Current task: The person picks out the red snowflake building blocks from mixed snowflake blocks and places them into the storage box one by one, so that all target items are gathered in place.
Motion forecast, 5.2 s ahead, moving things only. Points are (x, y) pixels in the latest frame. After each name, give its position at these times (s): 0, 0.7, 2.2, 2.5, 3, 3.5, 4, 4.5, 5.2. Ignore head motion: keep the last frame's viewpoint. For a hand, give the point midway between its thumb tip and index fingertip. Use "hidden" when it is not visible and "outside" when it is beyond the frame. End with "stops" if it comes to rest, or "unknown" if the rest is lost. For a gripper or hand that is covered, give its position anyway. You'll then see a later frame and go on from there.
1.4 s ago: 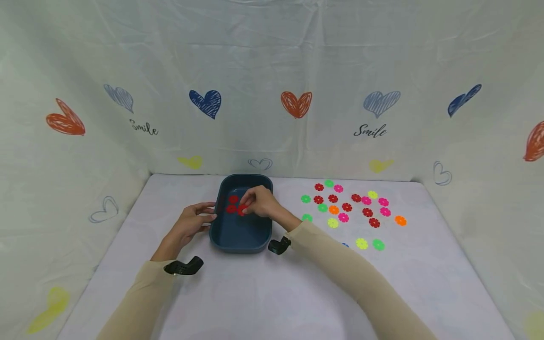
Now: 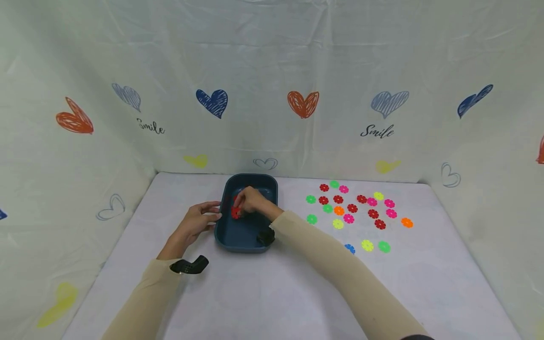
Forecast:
right hand: (234, 213) (233, 217) (242, 208) (254, 205) (284, 202) (313, 200) (325, 197) (325, 197) (318, 199)

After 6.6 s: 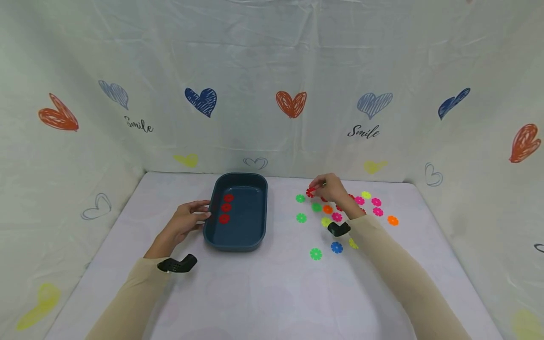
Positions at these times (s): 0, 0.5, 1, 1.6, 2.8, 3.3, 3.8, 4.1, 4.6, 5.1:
red snowflake block: (310, 193) (294, 191) (271, 196) (245, 205) (231, 212) (224, 218) (220, 224) (220, 226) (220, 229) (222, 232)
right hand: (310, 191) (295, 191) (269, 194) (242, 204) (228, 212) (221, 217) (218, 223) (217, 224) stops

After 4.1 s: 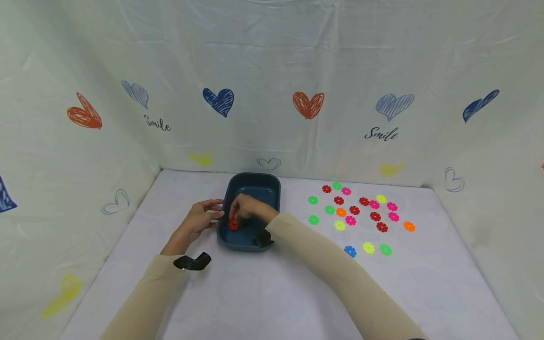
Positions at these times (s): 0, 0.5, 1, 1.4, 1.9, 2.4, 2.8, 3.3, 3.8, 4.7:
right hand: (230, 223) (230, 225) (229, 226) (233, 220) (249, 208) (280, 199) (303, 195) (325, 193) (337, 194) (336, 198)

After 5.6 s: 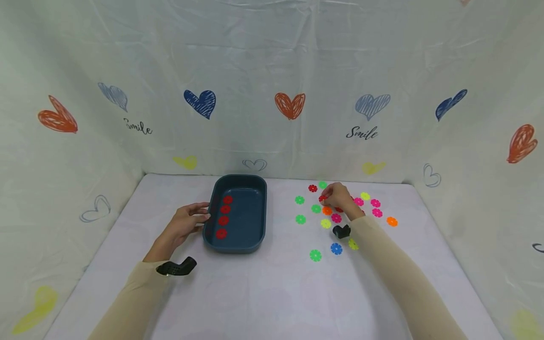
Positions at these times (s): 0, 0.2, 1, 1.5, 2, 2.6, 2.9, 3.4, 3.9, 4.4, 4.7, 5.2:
red snowflake block: (323, 199) (323, 199) (323, 199) (317, 192) (300, 190) (277, 189) (266, 189) (252, 192) (245, 192) (240, 195) stops
right hand: (321, 200) (321, 200) (321, 199) (315, 191) (299, 190) (275, 189) (263, 189) (249, 192) (241, 192) (238, 194) stops

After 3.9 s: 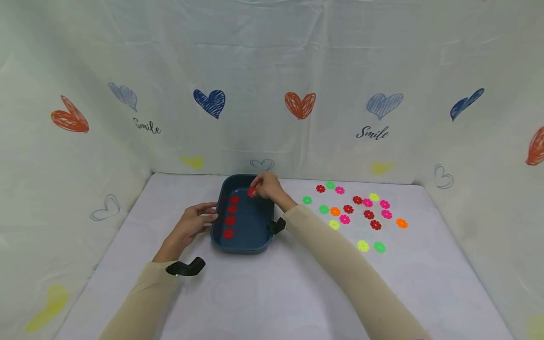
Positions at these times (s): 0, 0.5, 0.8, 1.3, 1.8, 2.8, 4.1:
right hand: (249, 192) (246, 193) (245, 195) (244, 197) (245, 198) (256, 189) (334, 195)

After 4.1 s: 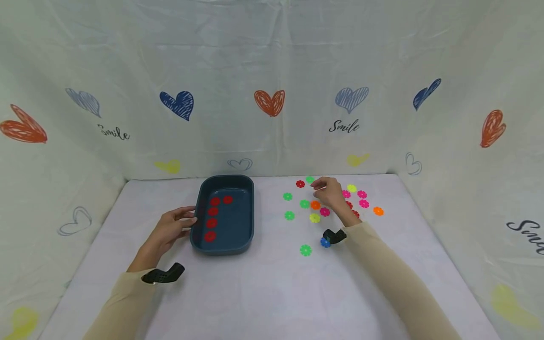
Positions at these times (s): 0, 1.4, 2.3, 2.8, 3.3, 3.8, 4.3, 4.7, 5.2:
red snowflake block: hidden (327, 201) (325, 200) (304, 194) (286, 191) (268, 193) (248, 196) (237, 199) (232, 200)
right hand: (312, 190) (326, 201) (325, 199) (304, 193) (284, 190) (267, 192) (246, 195) (235, 198) (229, 200)

